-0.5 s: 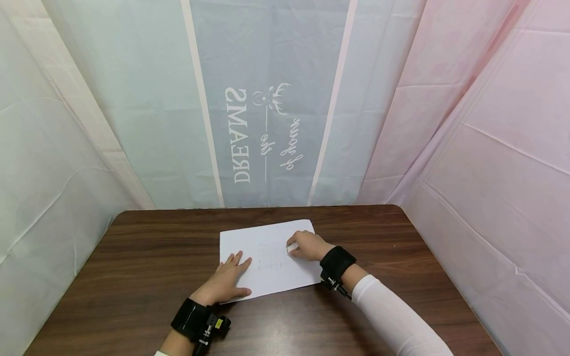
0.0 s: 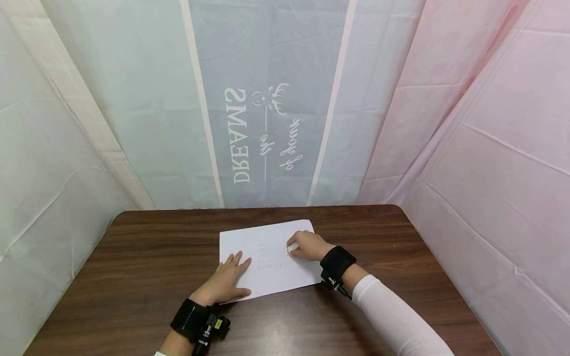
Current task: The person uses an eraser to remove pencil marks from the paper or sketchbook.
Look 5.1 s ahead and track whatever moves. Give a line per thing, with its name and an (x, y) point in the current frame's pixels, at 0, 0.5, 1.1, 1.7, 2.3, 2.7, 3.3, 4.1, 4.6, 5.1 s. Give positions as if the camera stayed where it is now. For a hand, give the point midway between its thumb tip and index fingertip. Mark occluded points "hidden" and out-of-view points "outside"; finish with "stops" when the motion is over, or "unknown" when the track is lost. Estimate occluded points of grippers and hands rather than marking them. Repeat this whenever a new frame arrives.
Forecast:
white eraser: (293, 247) (293, 247) (288, 242) (267, 242) (256, 245) (256, 245) (258, 245) (262, 245) stops
right hand: (293, 253) (292, 253) (287, 248) (265, 247) (254, 251) (254, 251) (256, 251) (261, 250) (263, 250) (266, 249)

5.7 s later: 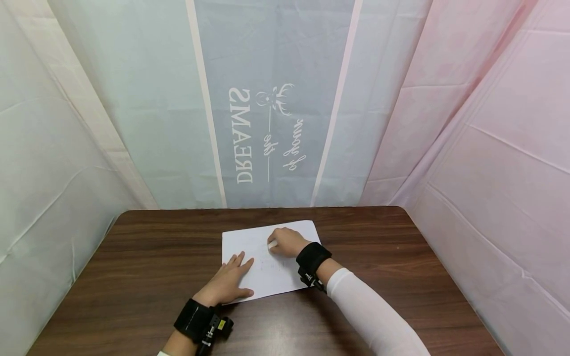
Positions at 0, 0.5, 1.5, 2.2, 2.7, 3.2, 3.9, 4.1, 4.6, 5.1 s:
white eraser: (273, 244) (275, 244) (279, 244) (283, 244) (284, 244) (287, 244) (291, 243) (292, 243) stops
right hand: (272, 250) (274, 249) (279, 249) (282, 249) (284, 249) (286, 249) (290, 249) (291, 248) (293, 248) (296, 248)

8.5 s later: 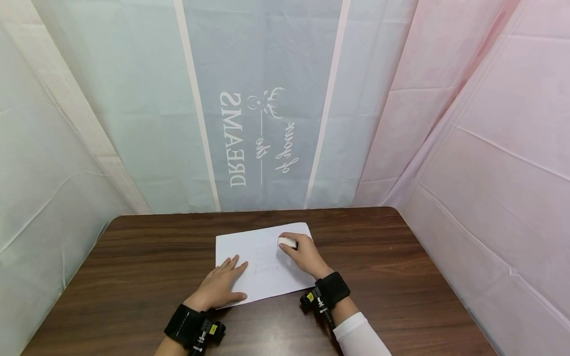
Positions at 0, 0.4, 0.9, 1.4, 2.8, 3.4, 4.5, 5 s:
white eraser: (288, 242) (288, 244) (286, 243) (287, 243) (288, 243) (288, 243) (272, 250) (261, 257)
white paper sheet with pencil marks: (266, 263) (266, 263) (266, 267) (266, 273) (265, 287) (266, 292) stops
right hand: (283, 243) (282, 245) (281, 244) (283, 244) (282, 245) (282, 245) (265, 250) (253, 259)

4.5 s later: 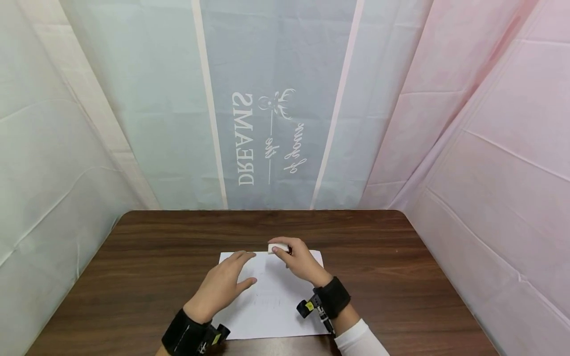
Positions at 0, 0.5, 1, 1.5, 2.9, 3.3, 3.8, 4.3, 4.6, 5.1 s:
white eraser: (279, 248) (268, 255) (265, 258) (263, 261) (263, 257) (264, 247) (265, 238) stops
left hand: (258, 270) (260, 263) (260, 265) (261, 266) (260, 262) (260, 253) (264, 245) (267, 240) stops
right hand: (272, 249) (261, 257) (260, 261) (259, 266) (261, 262) (262, 253) (265, 244) (267, 239) stops

